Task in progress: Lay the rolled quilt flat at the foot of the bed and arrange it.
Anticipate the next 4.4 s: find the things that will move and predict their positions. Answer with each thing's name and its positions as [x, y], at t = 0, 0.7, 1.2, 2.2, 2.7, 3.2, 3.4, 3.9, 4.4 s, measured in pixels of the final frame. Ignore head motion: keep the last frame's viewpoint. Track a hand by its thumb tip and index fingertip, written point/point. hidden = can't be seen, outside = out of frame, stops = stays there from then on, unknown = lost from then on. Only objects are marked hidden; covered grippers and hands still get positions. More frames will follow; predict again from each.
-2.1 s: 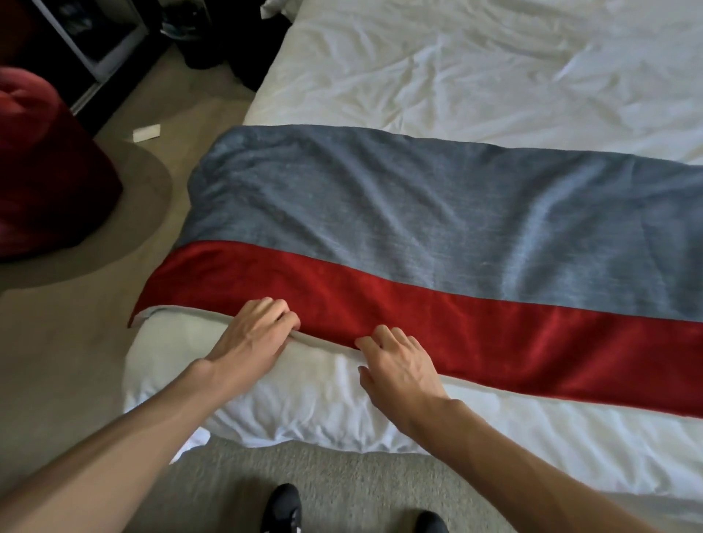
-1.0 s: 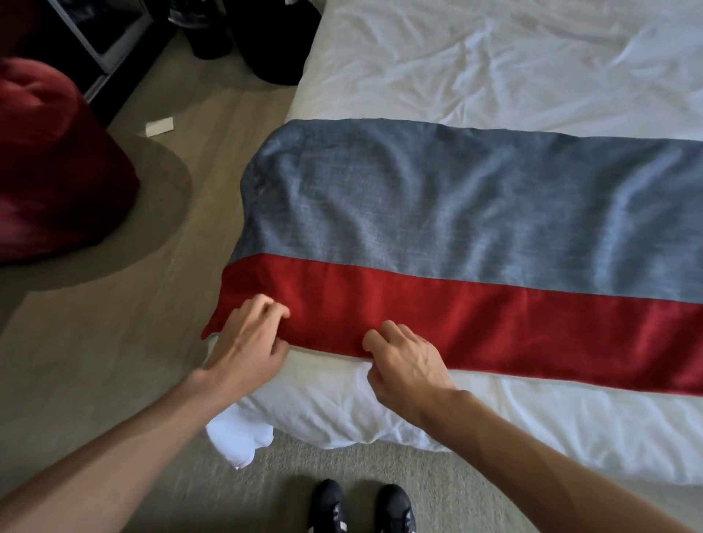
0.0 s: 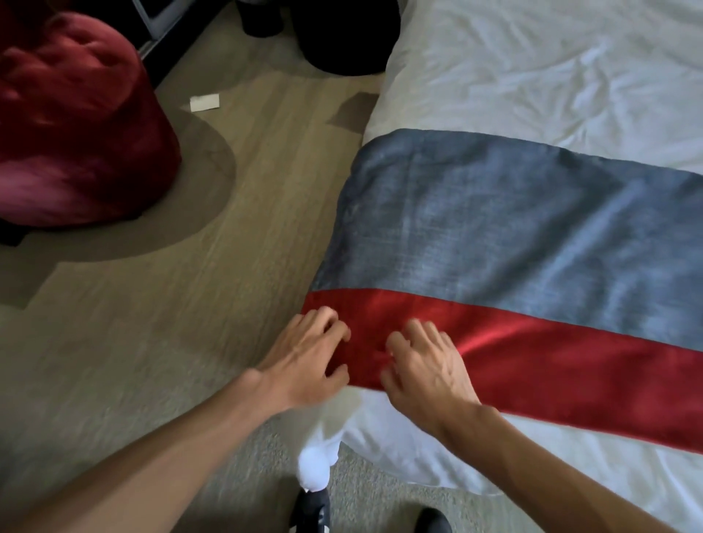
blue-gray quilt with red stripe: [511, 280] [513, 273] [508, 254] [472, 228] [463, 229] [486, 231] [499, 241] [543, 248] [531, 242]
left hand: [345, 365]/[346, 338] [372, 304]/[367, 268] [390, 187]/[379, 164] [369, 140]/[361, 138] [408, 151]/[402, 125] [436, 140]/[442, 125] [453, 131]/[463, 134] [484, 130]/[477, 143] [483, 130]/[462, 138]
right hand: [391, 366]/[398, 359] [387, 309]/[404, 281] [427, 193]/[431, 169] [446, 135]/[442, 132] [444, 134]/[465, 111] [511, 138]/[508, 150] [555, 151]/[547, 158] [563, 163]/[570, 166] [569, 158]/[572, 160]

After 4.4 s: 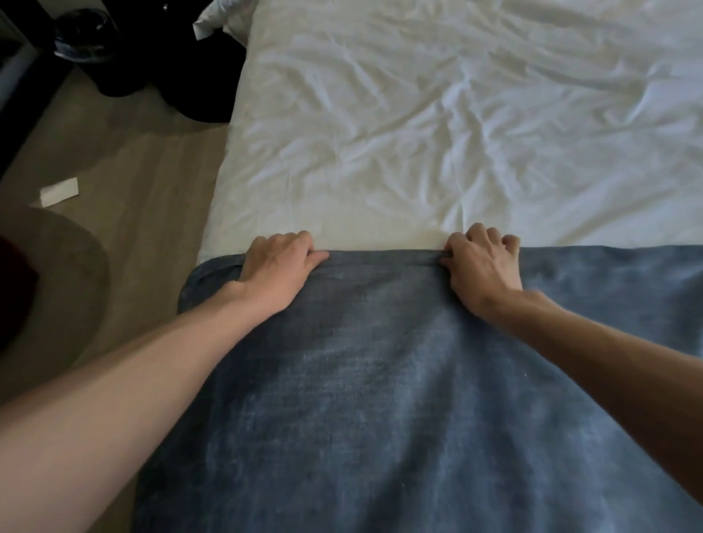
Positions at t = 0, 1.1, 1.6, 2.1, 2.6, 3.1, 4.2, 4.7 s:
blue-gray quilt with red stripe: [423, 396] [482, 390] [535, 388] [549, 374] [679, 380] outside outside outside
left hand: [326, 245]/[306, 256] [486, 296]/[482, 247] [493, 301]/[482, 246] [497, 324]/[484, 275] [634, 246]/[623, 246] [673, 258]/[645, 244] outside outside
right hand: [449, 253]/[455, 251] [540, 258]/[539, 249] [540, 292]/[554, 246] [632, 283]/[637, 249] outside outside outside outside

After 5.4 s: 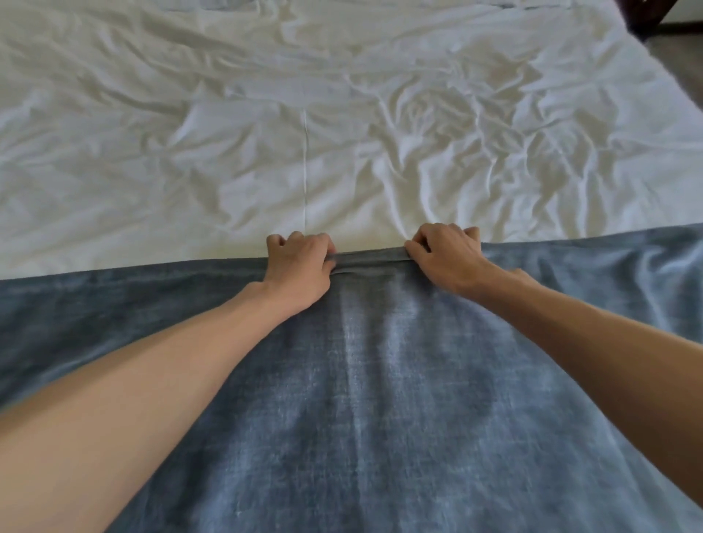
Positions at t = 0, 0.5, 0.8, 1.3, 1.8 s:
blue-gray quilt with red stripe: [362, 390] [375, 393] [408, 442] [420, 432] [493, 415]
left hand: [332, 251]/[332, 250] [378, 301]/[370, 254] [404, 378]/[399, 316] [432, 379]/[419, 315] [475, 358]/[450, 301]
right hand: [407, 234]/[419, 250] [412, 279]/[426, 240] [436, 329]/[447, 283] [465, 344]/[483, 300] [534, 306]/[548, 269]

